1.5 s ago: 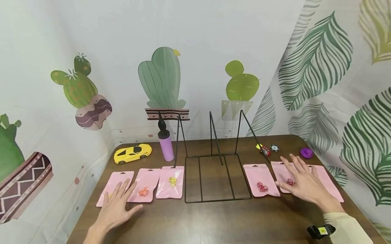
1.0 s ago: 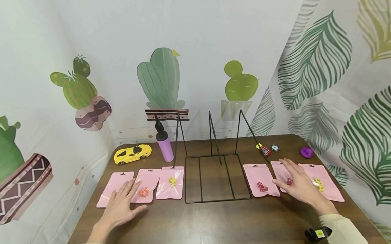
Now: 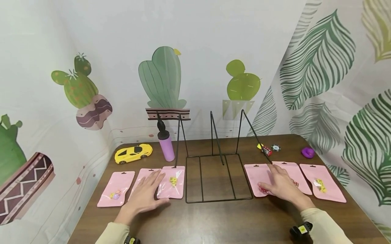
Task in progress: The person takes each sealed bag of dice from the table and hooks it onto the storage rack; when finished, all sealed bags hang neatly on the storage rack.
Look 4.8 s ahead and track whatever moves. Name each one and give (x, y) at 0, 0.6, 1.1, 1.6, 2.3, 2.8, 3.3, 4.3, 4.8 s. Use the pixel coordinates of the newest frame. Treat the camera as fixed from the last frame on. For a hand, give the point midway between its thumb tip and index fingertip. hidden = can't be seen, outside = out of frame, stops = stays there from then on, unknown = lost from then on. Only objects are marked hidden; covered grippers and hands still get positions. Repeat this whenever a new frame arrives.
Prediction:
pink bag of red dice: (260, 180) (260, 180) (260, 180) (259, 179) (261, 178) (263, 177) (268, 181) (272, 186) (278, 187)
left hand: (167, 187) (182, 184) (188, 184) (190, 186) unknown
right hand: (265, 174) (263, 175) (263, 176) (265, 176) (267, 173) (271, 171) (275, 176) (282, 182) (290, 184)

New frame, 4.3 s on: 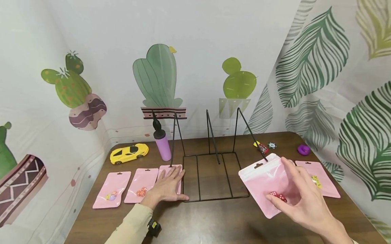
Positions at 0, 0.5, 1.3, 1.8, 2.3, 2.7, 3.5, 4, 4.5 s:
pink bag of red dice: (269, 185) (275, 186) (268, 173) (256, 156) (247, 140) (241, 129) stops
right hand: (279, 180) (287, 183) (280, 168) (266, 154) (256, 136) (249, 125) (248, 127) (257, 140) (273, 157)

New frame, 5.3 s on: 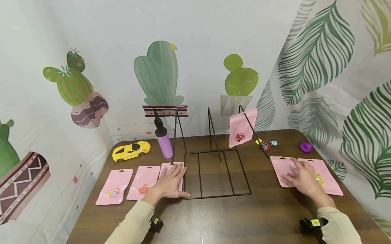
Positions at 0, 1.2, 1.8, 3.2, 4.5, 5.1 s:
pink bag of red dice: (287, 171) (284, 169) (282, 170) (265, 169) hidden hidden
right hand: (288, 168) (292, 171) (294, 169) (281, 167) (284, 191) (291, 179)

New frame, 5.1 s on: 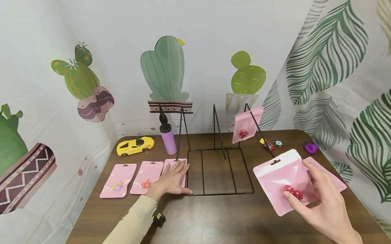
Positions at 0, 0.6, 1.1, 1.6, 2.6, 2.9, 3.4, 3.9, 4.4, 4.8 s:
pink bag of red dice: (285, 182) (284, 176) (283, 175) (284, 176) (272, 164) (263, 154) (253, 136) (248, 128) stops
right hand: (298, 179) (294, 173) (293, 172) (294, 173) (280, 159) (272, 149) (261, 132) (257, 124) (258, 126) (269, 133)

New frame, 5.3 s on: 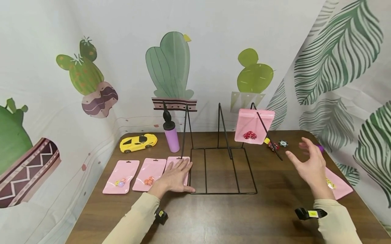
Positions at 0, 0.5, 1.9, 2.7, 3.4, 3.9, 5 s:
pink bag of yellow dice: (335, 182) (335, 182) (323, 178) (324, 180) (321, 179) (319, 176) (264, 191)
right hand: (296, 145) (315, 155) (327, 176) (331, 174) (332, 171) (324, 167) (272, 184)

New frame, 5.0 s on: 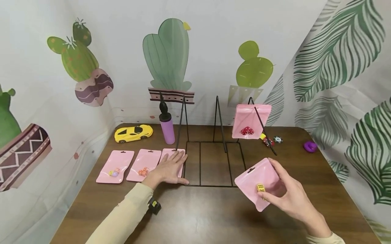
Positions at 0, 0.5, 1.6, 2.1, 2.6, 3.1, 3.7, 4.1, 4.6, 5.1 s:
pink bag of yellow dice: (260, 184) (248, 185) (235, 169) (233, 168) (231, 168) (225, 155) (220, 129) (218, 122) stops
right hand: (266, 179) (256, 180) (247, 165) (244, 162) (239, 162) (234, 150) (230, 125) (228, 116) (229, 120) (232, 141)

